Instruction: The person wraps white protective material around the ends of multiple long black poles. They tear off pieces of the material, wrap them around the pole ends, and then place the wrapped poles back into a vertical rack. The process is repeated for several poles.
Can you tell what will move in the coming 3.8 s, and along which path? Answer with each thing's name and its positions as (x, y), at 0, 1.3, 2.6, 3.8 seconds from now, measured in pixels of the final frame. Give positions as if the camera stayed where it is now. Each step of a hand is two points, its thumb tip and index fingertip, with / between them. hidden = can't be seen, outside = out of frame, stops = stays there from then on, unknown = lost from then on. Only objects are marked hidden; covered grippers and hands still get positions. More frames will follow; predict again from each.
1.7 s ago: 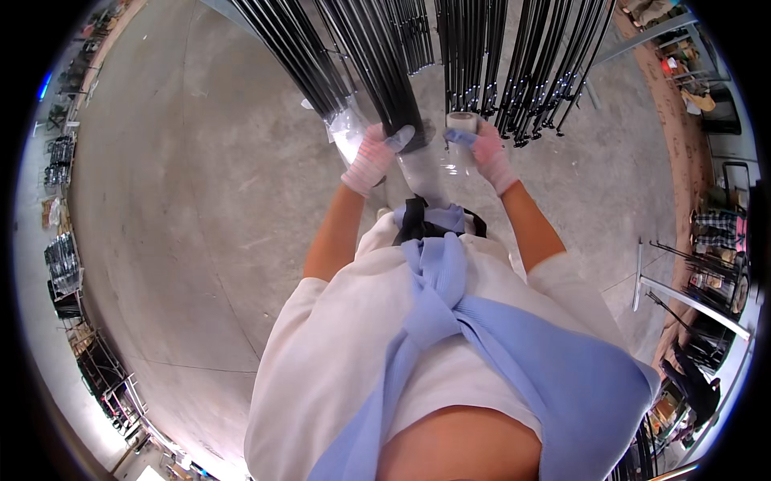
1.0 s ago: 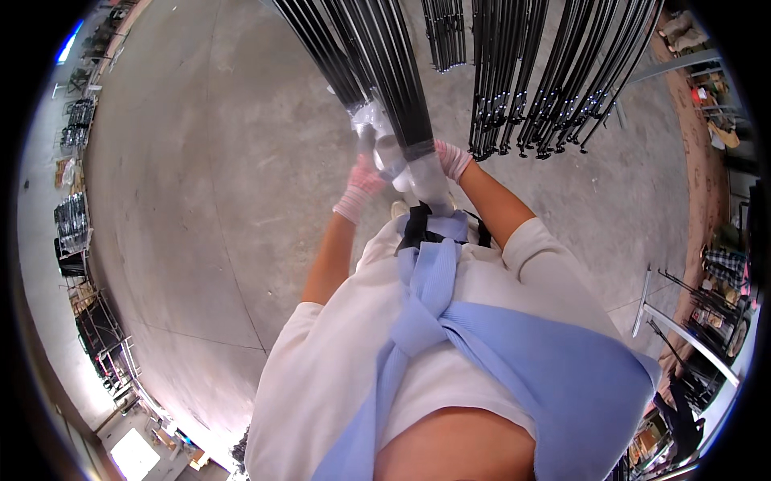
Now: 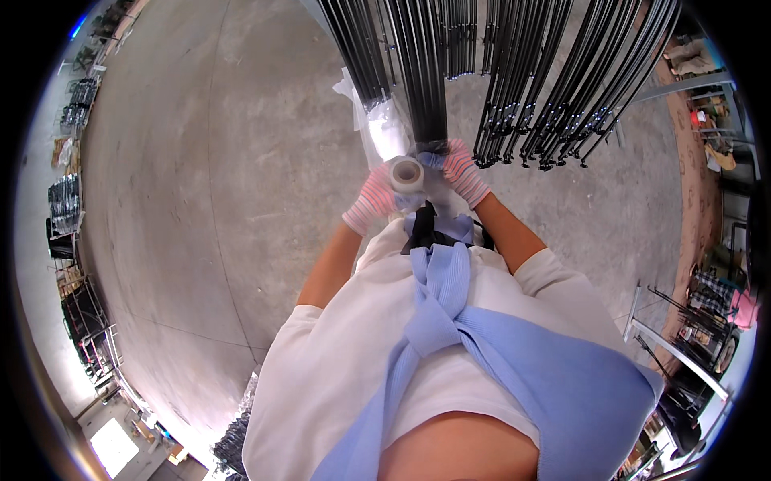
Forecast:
roll of clear stretch film: (407, 182) (385, 162) (749, 217) (533, 102)
bundle of black poles: (422, 75) (377, 39) outside outside
bundle of black poles: (508, 78) (508, 78) (508, 78) (512, 33)
left hand: (422, 198)/(418, 170) (390, 167)/(391, 140) unknown
right hand: (420, 157)/(416, 151) (379, 113)/(377, 107) unknown

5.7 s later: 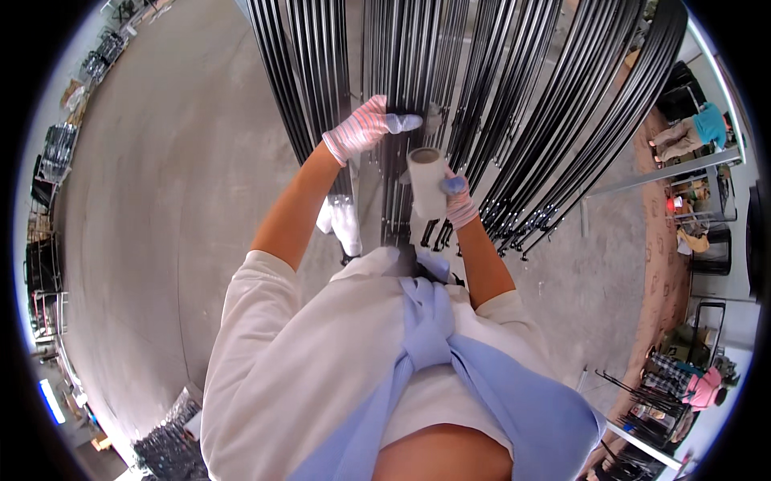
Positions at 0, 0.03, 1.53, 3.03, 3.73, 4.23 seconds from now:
roll of clear stretch film: (426, 183) (429, 185) (405, 253) (281, 247) (265, 258) (235, 312)
white foam strip: hidden hidden hidden (334, 202) (290, 208) (283, 310)
bundle of black poles: (407, 108) (403, 114) (408, 37) stops
left hand: (409, 124)/(421, 112) (405, 132)/(416, 122) (398, 257)/(402, 226) (273, 242)/(286, 246) (268, 261)/(268, 246) (227, 326)/(250, 304)
right hand: (443, 182)/(417, 164) (448, 184)/(418, 165) (418, 244)/(389, 250) (332, 246)/(335, 237) (288, 253)/(291, 255) (320, 341)/(316, 314)

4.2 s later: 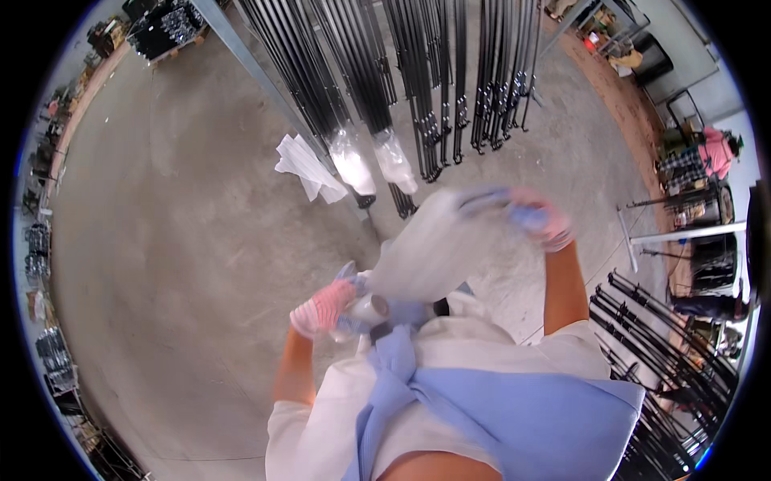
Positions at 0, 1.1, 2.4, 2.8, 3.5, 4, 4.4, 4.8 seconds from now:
roll of clear stretch film: (365, 313) outside hidden hidden hidden hidden hidden hidden
white foam strip: (431, 247) (440, 64) outside outside (482, 173) (465, 178) (455, 182) (442, 208)
bundle of black poles: (412, 84) (412, 84) (412, 84) (412, 84) (412, 84) (395, 100) (405, 101) (375, 129)
left hand: (367, 333)/(373, 293) outside unknown
right hand: (509, 214)/(474, 212) (512, 20)/(511, 14) outside outside (503, 146)/(495, 148) (460, 164)/(455, 164) (446, 167)/(443, 162) (415, 176)/(411, 182)

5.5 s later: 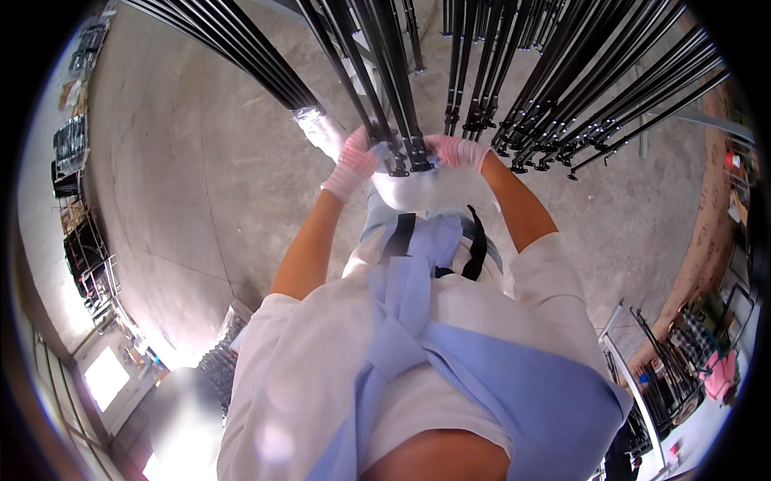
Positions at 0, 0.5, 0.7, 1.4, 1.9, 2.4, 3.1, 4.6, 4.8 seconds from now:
white foam strip: (424, 191) (427, 202) (418, 196) (414, 179) (412, 183) (425, 187) (430, 194) (440, 158) (441, 152)
bundle of black poles: (373, 82) (406, 100) (395, 98) (348, 141) (316, 144) (351, 101) (312, 92) (179, 169) (201, 162)
left hand: (386, 145)/(389, 130) (403, 153)/(406, 139) (396, 167)/(404, 145) (389, 142)/(402, 132) (366, 182)/(382, 166) (412, 193)/(406, 173) (400, 180)/(419, 174) (400, 131)/(404, 137) (411, 146)/(412, 137)
right hand: (414, 149)/(403, 153) (426, 164)/(417, 170) (421, 160)/(416, 161) (437, 163)/(435, 157) (427, 161)/(426, 154) (449, 164)/(441, 161) (451, 180)/(450, 166) (436, 131)/(433, 124) (440, 130)/(431, 123)

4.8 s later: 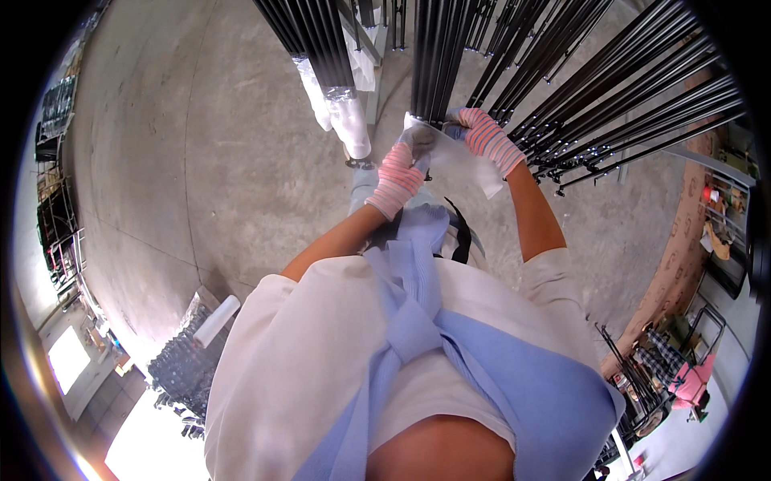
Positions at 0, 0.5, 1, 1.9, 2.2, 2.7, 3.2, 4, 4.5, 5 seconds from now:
white foam strip: (451, 154) (443, 160) (446, 148) (404, 161) (409, 169) (433, 186) (473, 160) (433, 140) (443, 145) (431, 145)
bundle of black poles: (438, 66) (428, 67) (416, 60) (414, 67) (425, 67) (417, 64) (413, 70) (386, 66) (403, 72) (400, 70)
left hand: (424, 144)/(425, 135) (425, 147)/(427, 130) (414, 143)/(423, 134) (361, 128)/(372, 109) (372, 172)/(368, 156) (437, 176)/(442, 158) (453, 183)/(455, 146) (387, 150)/(382, 126) (419, 149)/(425, 134) (404, 155)/(411, 138)
right hand: (453, 133)/(445, 125) (445, 136)/(434, 127) (432, 172)/(453, 159) (418, 171)/(409, 155) (440, 172)/(428, 153) (433, 167)/(422, 154) (437, 171)/(437, 153) (431, 146)/(427, 139) (455, 139)/(440, 132) (437, 134)/(425, 126)

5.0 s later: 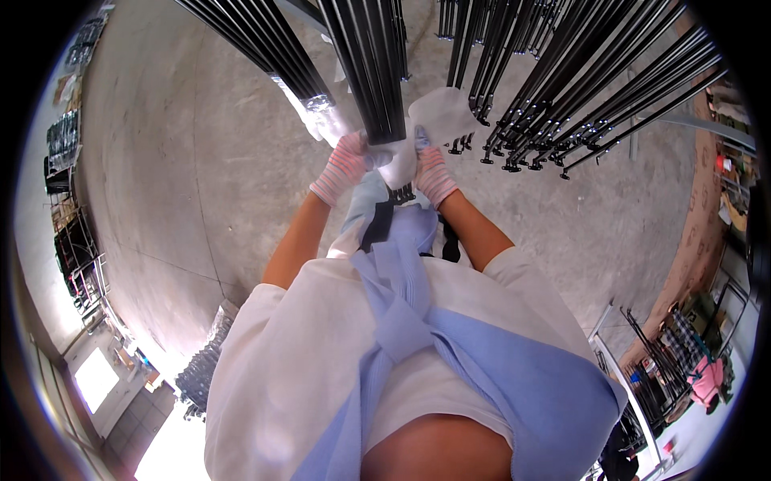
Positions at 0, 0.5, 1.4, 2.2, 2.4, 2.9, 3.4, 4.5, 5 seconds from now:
white foam strip: (416, 142) (425, 169) (401, 172) (396, 187) (398, 194) (405, 184) (409, 179) (392, 185) (403, 173)
bundle of black poles: (373, 72) (380, 72) (398, 68) (401, 67) (406, 68) (390, 71) (387, 74) (377, 70) (410, 46)
left hand: (386, 156)/(392, 138) (385, 150)/(394, 130) (394, 137)/(409, 119) (402, 148)/(413, 121) (404, 143)/(414, 119) (400, 147)/(406, 127) (395, 151)/(400, 135) (387, 153)/(399, 136) (371, 150)/(375, 127)
right hand: (423, 130)/(411, 123) (428, 173)/(424, 154) (439, 127)/(447, 123) (439, 114)/(428, 117) (438, 131)/(425, 128) (422, 131)/(412, 117) (439, 171)/(437, 154) (425, 189)/(420, 175) (389, 165)/(396, 154)

